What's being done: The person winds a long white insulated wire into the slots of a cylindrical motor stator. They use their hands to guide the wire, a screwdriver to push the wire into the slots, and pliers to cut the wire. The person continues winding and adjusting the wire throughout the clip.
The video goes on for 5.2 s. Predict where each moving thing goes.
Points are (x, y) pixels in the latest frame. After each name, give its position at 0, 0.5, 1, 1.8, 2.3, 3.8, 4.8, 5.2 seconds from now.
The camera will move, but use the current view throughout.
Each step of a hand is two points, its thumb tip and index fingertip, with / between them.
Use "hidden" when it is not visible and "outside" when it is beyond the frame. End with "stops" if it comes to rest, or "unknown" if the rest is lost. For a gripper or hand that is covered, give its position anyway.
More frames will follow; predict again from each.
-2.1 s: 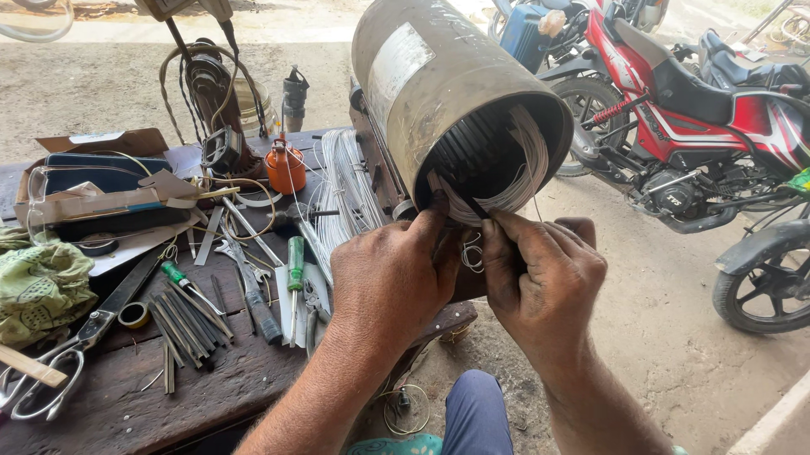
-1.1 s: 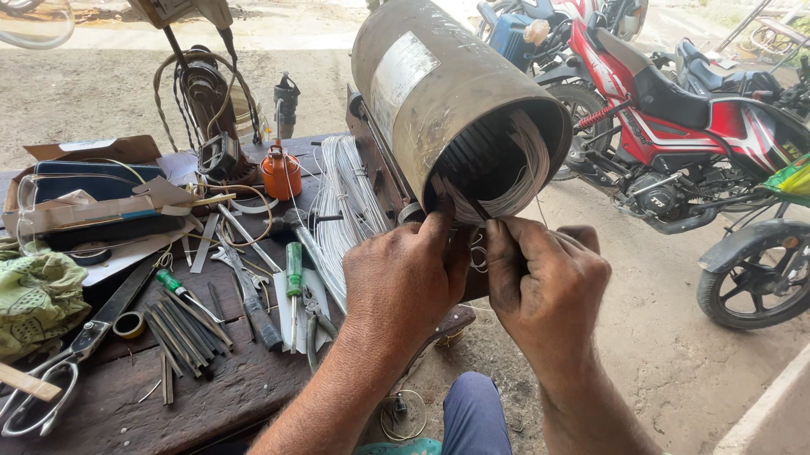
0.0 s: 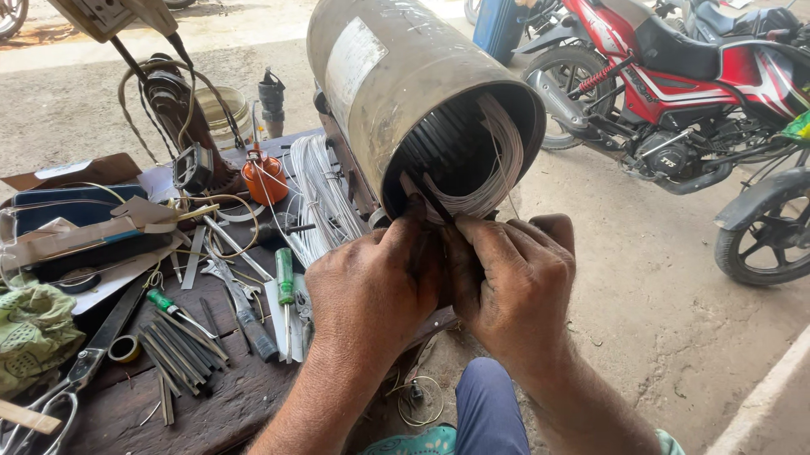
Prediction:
cylindrical metal motor stator: (418, 86) (418, 86) (418, 86) (406, 89) (407, 90) (392, 82) (400, 89) (404, 95)
white wire winding coil: (487, 192) (488, 188) (497, 178) (492, 161) (486, 171) hidden (428, 216) (428, 216)
thin black slot wedge strip: (433, 201) (426, 196) (418, 187) (411, 209) (405, 196) hidden hidden hidden
left hand: (435, 252)/(420, 218) (428, 251)/(417, 214) (415, 243)/(406, 202) (373, 193)/(318, 105) (367, 196)/(316, 106) (347, 184)/(317, 94) (345, 164)/(314, 39) (339, 150)/(326, 82)
right hand: (458, 239)/(460, 223) (448, 229)/(447, 215) (437, 219)/(434, 211) (430, 261)/(431, 233) (433, 248)/(423, 229) (405, 157)/(400, 167) (491, 108)/(500, 95) outside/(338, 11)

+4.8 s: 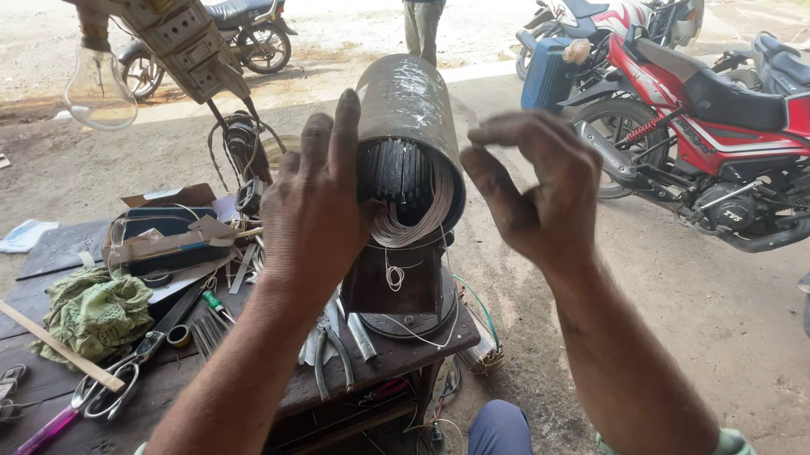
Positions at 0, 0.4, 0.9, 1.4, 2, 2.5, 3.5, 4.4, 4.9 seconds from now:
cylindrical metal motor stator: (405, 136) (408, 140) (388, 139) (403, 132) (369, 141) (359, 145) (364, 139) (407, 146) (389, 132)
dark metal swivel stand: (395, 284) (395, 284) (395, 284) (395, 284) (395, 284) (395, 284) (395, 284) (448, 242) (400, 271)
white wire winding coil: (408, 233) (408, 233) (408, 233) (408, 233) (425, 230) (445, 235) (457, 241) (470, 188) (470, 188)
left hand: (363, 195)/(339, 101) (358, 183)/(347, 131) (341, 179)/(332, 137) (356, 167)/(381, 108) (394, 168)/(413, 131) (411, 249)/(415, 230) (411, 250)/(424, 230) (329, 307)/(301, 268) (354, 302)/(337, 285)
right hand: (465, 151)/(477, 141) (366, 69)/(365, 81) (361, 75)/(366, 96) (472, 150)/(465, 129) (468, 230)/(462, 205) (468, 247)/(470, 228) (471, 248)/(456, 221) (499, 216)/(553, 173) (605, 228)/(610, 224)

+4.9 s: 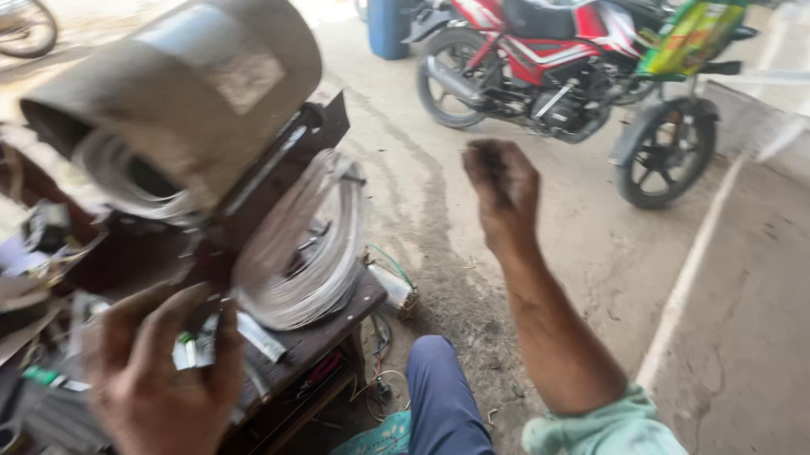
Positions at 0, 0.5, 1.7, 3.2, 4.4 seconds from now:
white wire winding coil: (127, 192) (127, 192) (273, 210) (257, 213) (245, 216)
left hand: (233, 311)/(203, 301) (405, 302)/(387, 272) (239, 246)/(259, 212) (198, 236)/(239, 204) (192, 198)/(178, 224)
right hand: (467, 153)/(470, 148) (335, 202)/(333, 159) (345, 214)/(353, 212) (303, 201)/(269, 193) (273, 238)/(267, 220)

